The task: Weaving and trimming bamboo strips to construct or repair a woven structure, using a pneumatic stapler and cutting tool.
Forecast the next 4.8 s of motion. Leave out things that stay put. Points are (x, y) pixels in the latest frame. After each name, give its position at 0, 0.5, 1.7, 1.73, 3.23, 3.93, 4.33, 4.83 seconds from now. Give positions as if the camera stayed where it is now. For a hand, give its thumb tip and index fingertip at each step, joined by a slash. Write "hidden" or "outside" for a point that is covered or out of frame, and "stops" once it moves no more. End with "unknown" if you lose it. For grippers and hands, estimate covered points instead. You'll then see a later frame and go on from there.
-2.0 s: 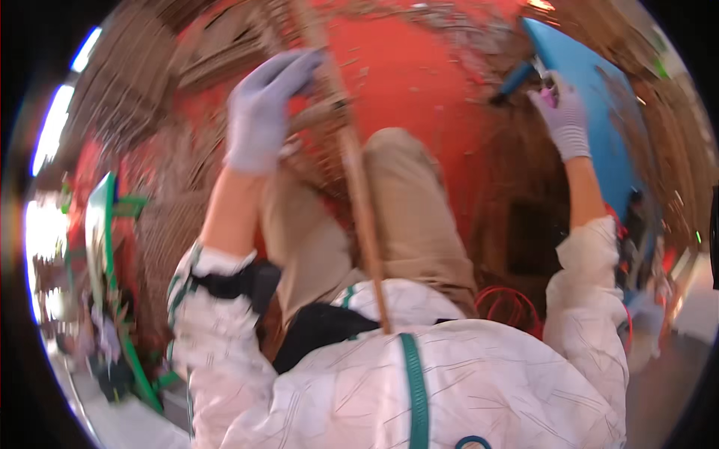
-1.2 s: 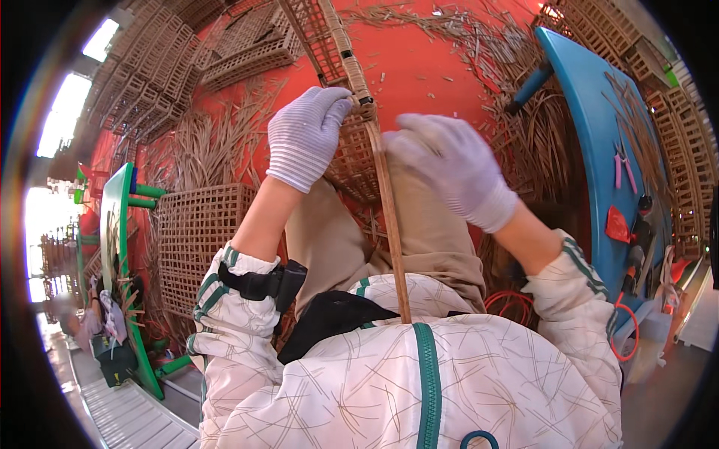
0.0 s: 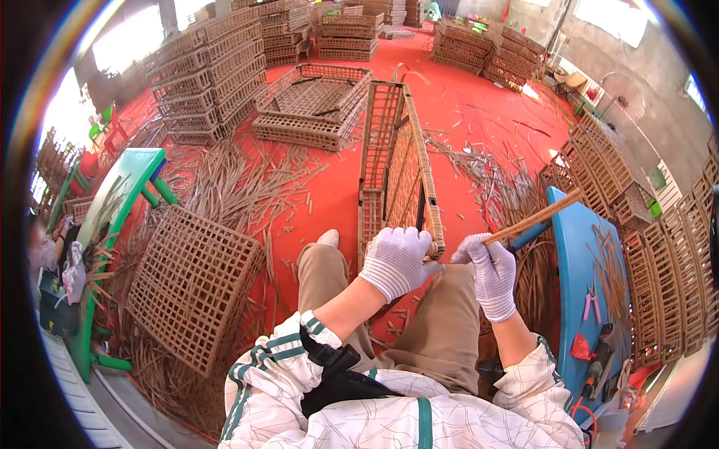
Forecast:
woven basket frame: (395, 180) (391, 176) (398, 190) (398, 190) (452, 237) (443, 276) (456, 281) (456, 258)
long bamboo strip: (522, 224) (517, 194) (314, 353) (320, 348) (506, 229) (463, 238) (475, 245) (463, 223)
left hand: (439, 269)/(421, 250) (439, 262)/(418, 249) (378, 304)/(354, 278) (378, 308)/(353, 281) (443, 280)/(443, 268) (456, 277)/(451, 258) (469, 278)/(450, 263) (463, 278)/(460, 259)
right hand: (473, 239)/(463, 248) (478, 216)/(465, 221) (415, 206)/(410, 206) (413, 210)/(407, 210) (467, 265)/(464, 259) (476, 241)/(475, 243) (485, 247)/(482, 246) (471, 276)/(472, 267)

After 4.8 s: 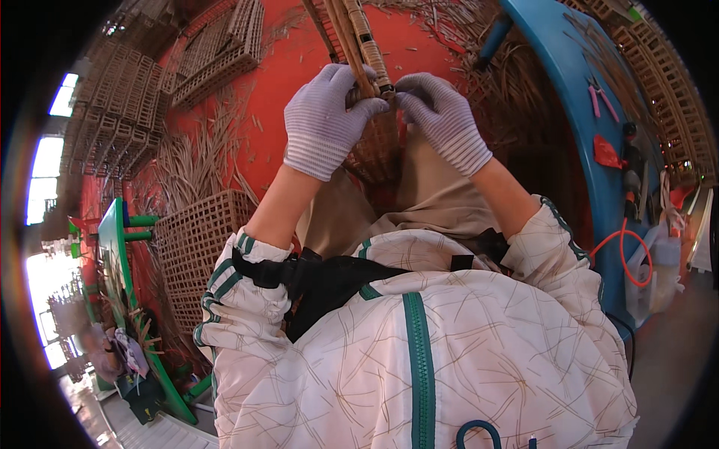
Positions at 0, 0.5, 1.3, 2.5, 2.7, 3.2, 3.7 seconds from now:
woven basket frame: (365, 84) (363, 69) (361, 76) (351, 59) (357, 69) (364, 64) (353, 86)
long bamboo strip: (348, 45) (279, 33) (349, 31) (296, 26) (289, 26) (330, 14) (351, 30)
pink-handled shears: (599, 97) (599, 97) (599, 97) (599, 97) (599, 97) (601, 103) (616, 113)
left hand: (383, 102)/(366, 83) (382, 93)/(379, 84) (369, 88)/(360, 77) (327, 77)/(323, 79) (312, 81)/(311, 85) (357, 75)/(351, 76) (363, 57)/(363, 64)
right hand: (402, 96)/(398, 85) (390, 115)/(393, 97) (398, 104)/(406, 95) (615, 157)/(629, 159) (614, 165)/(629, 166) (594, 110)/(611, 101) (614, 101)/(614, 103)

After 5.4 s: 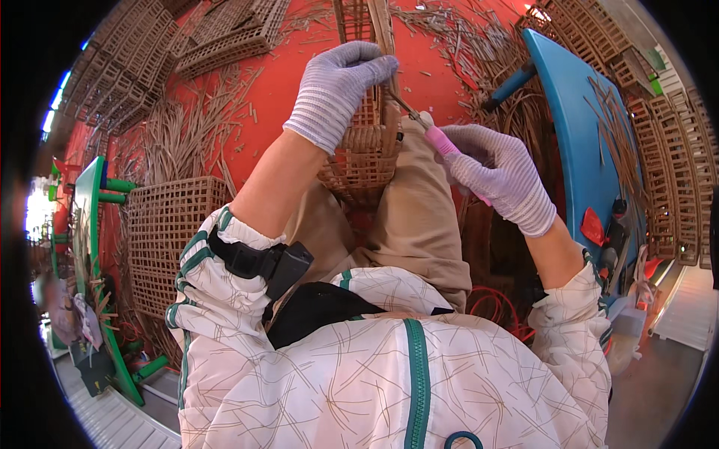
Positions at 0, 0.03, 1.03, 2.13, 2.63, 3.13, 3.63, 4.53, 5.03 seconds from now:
woven basket frame: (368, 112) (368, 113) (373, 112) (366, 104) (357, 98) (356, 97) (367, 101) (375, 105) (369, 106)
long bamboo strip: (384, 39) (384, 40) (386, 141) (391, 146) (388, 140) (413, 132) (406, 150) (387, 152) (378, 136)
pink-handled shears: (438, 137) (438, 137) (600, 197) stops
left hand: (396, 64)/(390, 60) (396, 63)/(390, 59) (370, 147)/(369, 119) (373, 147)/(369, 124) (373, 150)/(367, 125) (364, 149)/(370, 120) (379, 158)/(372, 121) (377, 162)/(374, 144) (358, 136)/(357, 127)
right hand: (440, 151)/(434, 134) (441, 152)/(436, 134) (408, 149)/(399, 129) (391, 145)/(398, 138) (387, 143)/(394, 134) (407, 138)/(412, 118) (430, 137)/(425, 126) (400, 150)/(397, 160) (394, 141)/(399, 158)

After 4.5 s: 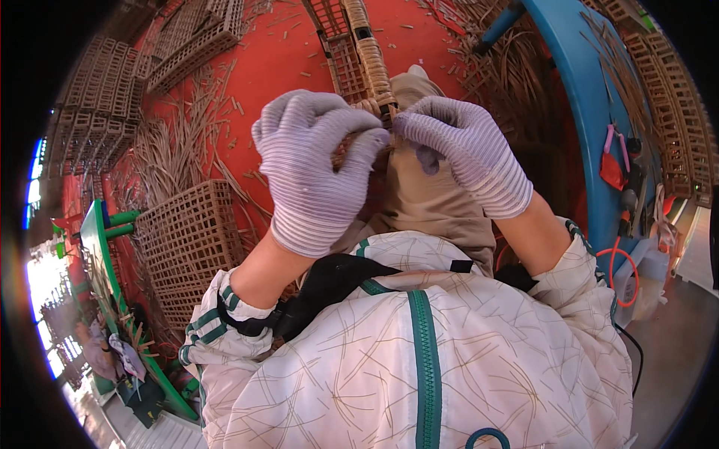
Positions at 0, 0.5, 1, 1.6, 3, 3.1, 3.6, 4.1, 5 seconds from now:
woven basket frame: (359, 76) (352, 80) (353, 71) (407, 36) (414, 33) (396, 29) (387, 34) (389, 34) (382, 68)
long bamboo strip: (384, 126) (370, 110) (375, 109) hidden hidden hidden hidden hidden hidden
metal weaving tool with red plastic ribbon: (612, 172) (612, 172) (612, 172) (612, 172) (612, 172) (612, 172) (612, 172) (681, 172) (588, 217)
left hand: (375, 139)/(367, 121) (348, 115)/(344, 106) (393, 130)/(372, 103) (360, 134)/(349, 126) (337, 127)/(321, 126) (319, 127)/(308, 128) (301, 132)/(299, 133) (315, 141)/(310, 139) (447, 172)/(453, 160)
right hand: (398, 121)/(397, 131) (389, 112)/(399, 128) (394, 103)/(395, 121) (607, 152)/(608, 158) (631, 220)/(631, 218) (629, 218)/(631, 217) (615, 155)/(615, 152) (683, 180)/(677, 177) (692, 268)/(659, 273)

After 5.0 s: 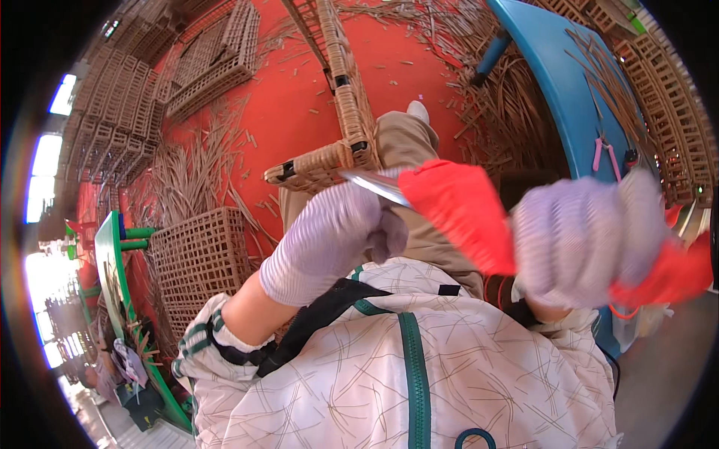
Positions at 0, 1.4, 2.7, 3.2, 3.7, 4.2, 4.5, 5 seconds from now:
woven basket frame: (343, 112) (328, 111) (318, 114) (324, 120) (341, 121) (355, 120) (353, 119) (362, 116)
metal weaving tool with red plastic ribbon: (472, 219) (423, 206) (432, 200) (430, 191) (419, 185) (414, 183) stops
left hand: (399, 200)/(413, 190) (352, 169)/(345, 157) (345, 166)/(337, 155) (348, 170)/(342, 165) (363, 164)/(359, 178) (360, 143)/(350, 163) (356, 139)/(340, 162) (358, 142)/(343, 154)
right hand: (664, 266)/(620, 280) (420, 216)/(422, 228) (419, 194)/(407, 196) (426, 187)/(412, 192) (427, 184)/(412, 192) (423, 180)/(409, 187) stops

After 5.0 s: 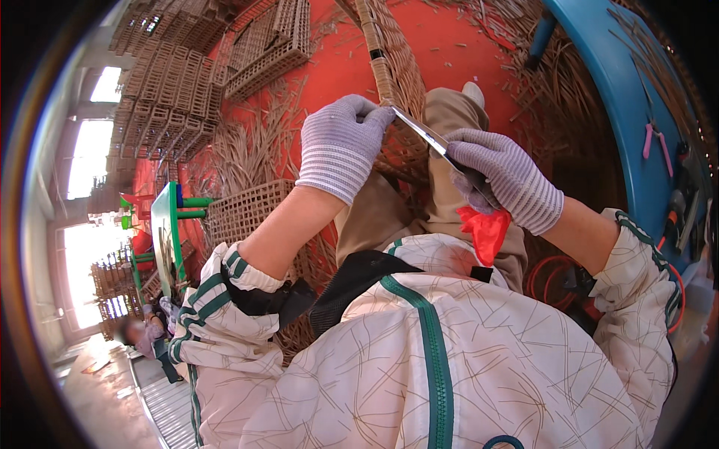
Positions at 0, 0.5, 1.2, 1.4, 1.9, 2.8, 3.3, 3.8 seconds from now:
woven basket frame: (395, 88) (393, 87) (390, 90) (386, 89) (378, 95) (383, 103) (379, 106) (388, 119)
metal weaving tool with red plastic ribbon: (449, 155) (450, 156) (450, 157) (449, 156) (471, 168) (439, 121) (435, 117) (432, 133)
left hand: (391, 111)/(380, 123) (389, 128)/(381, 110) (389, 133)/(387, 114) (388, 128)/(384, 109) (395, 125)/(376, 105) (387, 104)/(382, 105) (387, 108)/(383, 97) (398, 89)/(393, 89)
right hand: (449, 147)/(439, 154) (450, 147)/(441, 154) (454, 148)/(444, 156) (454, 149)/(444, 157) (482, 167)/(474, 178) (407, 129)/(407, 128) (402, 117)/(406, 119) (406, 137)/(416, 129)

